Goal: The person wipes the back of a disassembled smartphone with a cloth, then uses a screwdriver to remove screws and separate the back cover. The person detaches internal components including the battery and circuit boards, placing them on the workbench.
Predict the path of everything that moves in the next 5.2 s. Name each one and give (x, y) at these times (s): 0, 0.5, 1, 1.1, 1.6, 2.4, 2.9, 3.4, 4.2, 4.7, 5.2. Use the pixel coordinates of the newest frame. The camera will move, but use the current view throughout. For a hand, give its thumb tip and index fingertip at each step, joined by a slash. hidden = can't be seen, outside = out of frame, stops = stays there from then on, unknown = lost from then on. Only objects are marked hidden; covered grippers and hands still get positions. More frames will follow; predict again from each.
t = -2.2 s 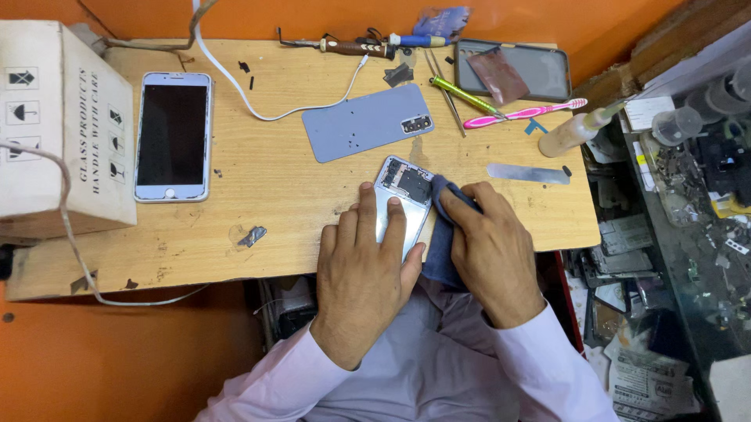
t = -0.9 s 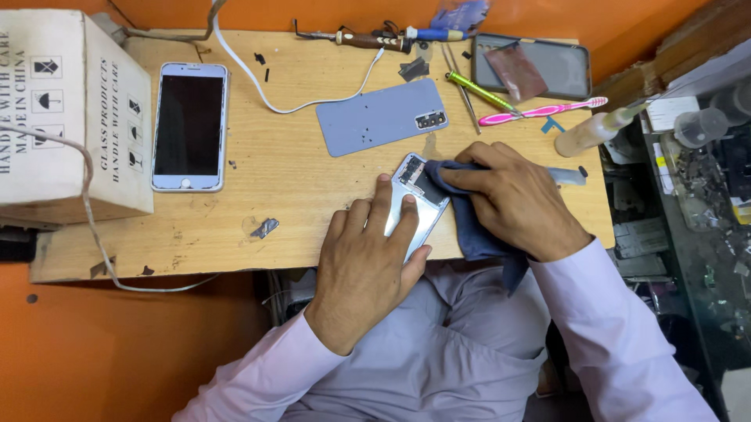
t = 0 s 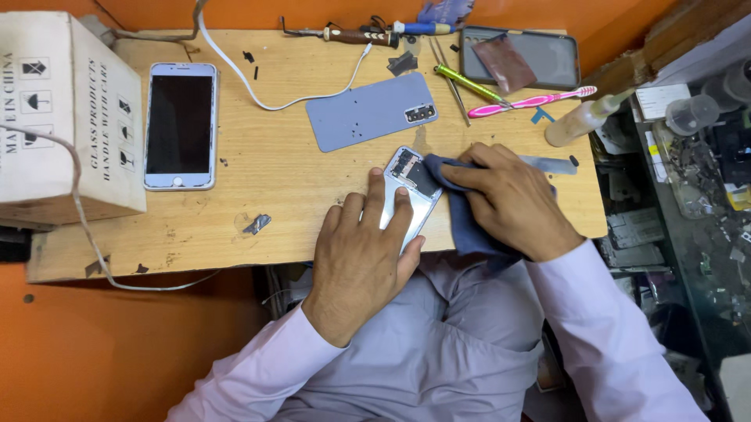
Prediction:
lavender smartphone with exposed back: (404, 199) (405, 202) (402, 209) (399, 211) (402, 210) (401, 218) (403, 207) (399, 212) stops
dark blue cloth: (468, 216) (462, 211) (457, 208) (455, 210) (459, 214) (500, 246) (485, 254) (477, 260) (447, 214) (432, 193) (421, 187)
left hand: (417, 245)/(400, 194) (417, 250)/(405, 198) (419, 248)/(404, 198) (417, 247)/(402, 196) (417, 247)/(402, 196) (387, 254)/(416, 221) (448, 268)/(419, 217) (443, 267)/(417, 221) (441, 270)/(420, 226) stops
right hand: (477, 191)/(447, 170) (467, 182)/(439, 164) (454, 174)/(425, 157) (454, 180)/(424, 163) (459, 187)/(430, 168) (511, 255)/(497, 228) (502, 280)/(480, 251) (485, 267)/(462, 239) (457, 220)/(439, 203) (440, 198)/(421, 182) (429, 191)/(412, 175)

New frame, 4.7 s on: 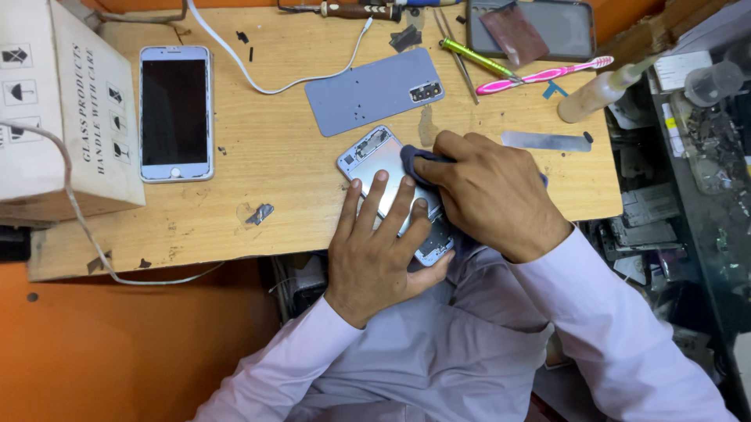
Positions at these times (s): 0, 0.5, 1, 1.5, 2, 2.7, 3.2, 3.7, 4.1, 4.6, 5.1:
lavender smartphone with exposed back: (398, 196) (396, 199) (395, 202) (401, 201) (401, 203) (400, 206) (397, 202) (401, 200) (402, 198) (410, 203) (420, 203)
dark blue cloth: (434, 178) (422, 172) (427, 186) (424, 194) (427, 195) (434, 202) (437, 208) (443, 199) (499, 283) (469, 266) (453, 285)
left hand: (444, 254)/(421, 210) (446, 258)/(422, 216) (446, 260)/(420, 216) (446, 263)/(421, 221) (447, 264)/(422, 228) (447, 263)/(423, 217) (446, 257)/(421, 213) (446, 258)/(422, 209) (449, 252)/(420, 205) (452, 268)/(425, 204) (417, 256)/(402, 180)
right hand: (442, 183)/(422, 167) (430, 177)/(413, 160) (434, 181)/(414, 162) (419, 169)/(399, 150) (422, 173)/(407, 154) (437, 191)/(418, 173) (428, 171)/(406, 157) (452, 195)/(429, 174) (518, 298)/(493, 272) (478, 276)/(475, 248) (453, 297)/(456, 266)

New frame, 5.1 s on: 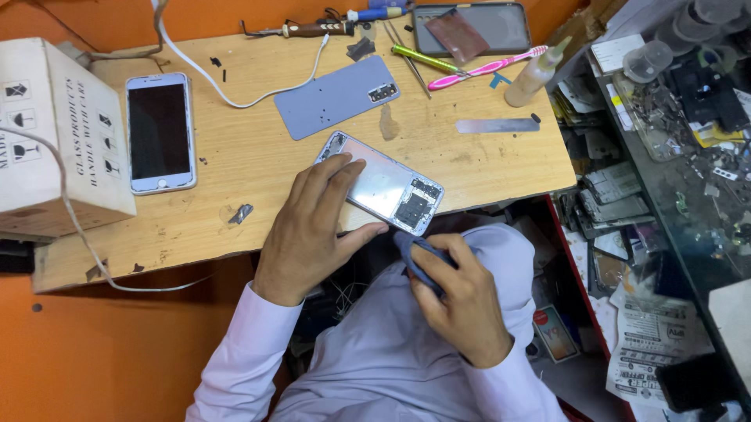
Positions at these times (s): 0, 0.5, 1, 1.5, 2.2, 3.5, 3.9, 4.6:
lavender smartphone with exposed back: (378, 183) (392, 181) (395, 179) (395, 179) (395, 179) (336, 25) outside (428, 88)
dark blue cloth: (420, 259) (442, 202) (358, 222) (378, 188) (400, 300) hidden hidden hidden
left hand: (383, 234)/(358, 163) (367, 217)/(343, 184) (332, 218)/(321, 180) (333, 215)/(309, 174) (336, 226)/(315, 182) (339, 24)/outside outside (370, 28)/(403, 42)
right hand: (422, 271)/(420, 240) (418, 226)/(430, 191) (352, 238)/(361, 198) (364, 187)/(373, 155) (430, 280)/(429, 262) (529, 229)/(525, 223) (408, 25)/(400, 20) (428, 139)/(454, 93)

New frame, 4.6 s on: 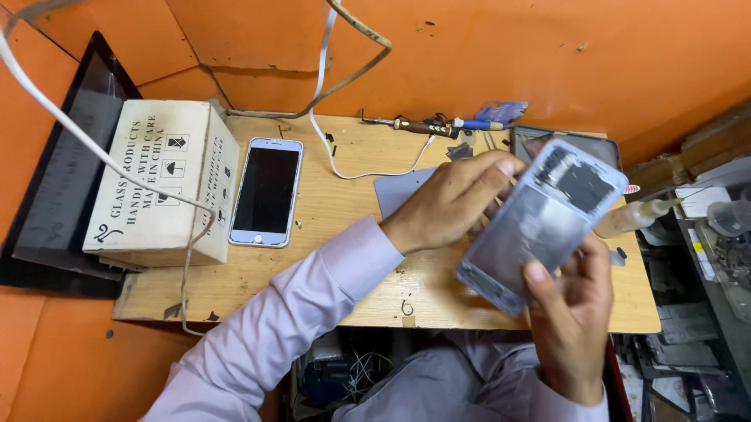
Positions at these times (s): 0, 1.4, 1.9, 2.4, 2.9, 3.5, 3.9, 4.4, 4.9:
lavender smartphone with exposed back: (542, 225) (497, 291) (475, 243) (427, 160) (437, 169) (468, 198) (476, 204) (449, 172) (462, 185)
small dark metal blade: (460, 151) (460, 151) (460, 151) (460, 151) (490, 149) (549, 145) (539, 164) (538, 160) (538, 155)
left hand: (505, 170)/(523, 179) (541, 256)/(542, 243) (510, 196)/(517, 190) (426, 101)/(450, 104) (443, 108)/(452, 118) (492, 149)/(496, 126) (503, 162)/(502, 140) (464, 122)/(463, 103) (484, 142)/(486, 118)
right hand: (536, 271)/(562, 231) (524, 344)/(524, 318) (587, 254)/(589, 240) (526, 190)/(533, 170) (465, 164)/(463, 149) (549, 159)/(567, 139) (541, 181)/(555, 161) (495, 143)/(503, 136) (548, 171)/(575, 144)

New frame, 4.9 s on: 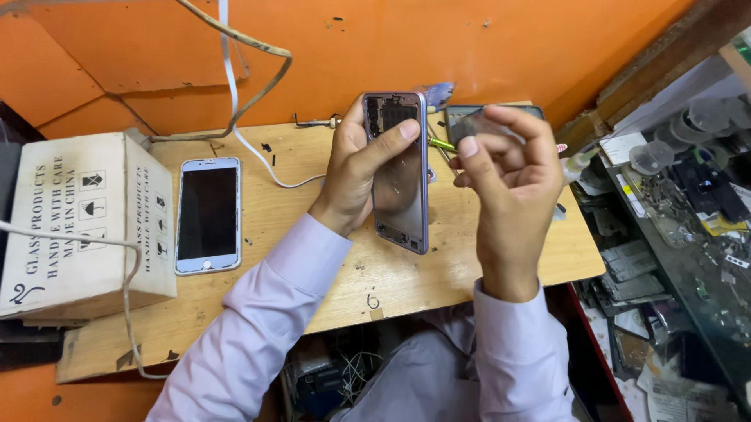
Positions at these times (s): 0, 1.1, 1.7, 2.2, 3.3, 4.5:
lavender smartphone with exposed back: (397, 171) (412, 176) (414, 179) (418, 182) (360, 143) (413, 149)
small dark metal blade: (461, 131) (457, 135) (457, 138) (467, 139) (421, 124) hidden
left hand: (407, 126)/(406, 103) (431, 145)/(414, 119) (438, 148)/(411, 127) (439, 152)/(414, 126) (360, 97)/(345, 84) (438, 164)/(395, 128)
right hand: (471, 144)/(492, 115) (457, 148)/(471, 134) (456, 144)/(474, 125) (469, 147)/(484, 132) (433, 123)/(432, 109) (456, 150)/(463, 143)

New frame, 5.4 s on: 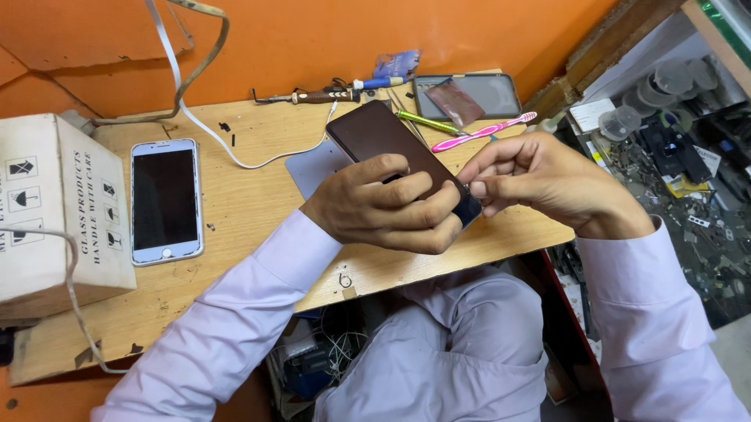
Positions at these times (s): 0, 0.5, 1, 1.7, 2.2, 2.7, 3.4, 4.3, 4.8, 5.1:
lavender smartphone with exposed back: (402, 164) (397, 162) (390, 161) (284, 69) (344, 110) (461, 160) (463, 186) (458, 183) (473, 179) (472, 179)
SIM card tray: hidden (474, 181) (465, 168) (356, 140) hidden hidden hidden hidden hidden hidden
left hand: (434, 199)/(435, 220) (425, 187)/(431, 206) (422, 178)/(427, 197) (312, 56)/(260, 51) (332, 67)/(314, 54) (408, 126)/(401, 114) (408, 174)/(396, 158) (408, 170)/(401, 151) (428, 195)/(420, 164) (427, 195)/(415, 173)
right hand: (479, 187)/(465, 183) (476, 167)/(461, 172) (478, 153)/(459, 156) (355, 140)/(360, 131) (390, 150)/(380, 131) (502, 157)/(497, 147) (490, 190)/(498, 184) (488, 182)/(497, 183) (504, 177)/(506, 170) (502, 179)/(503, 170)

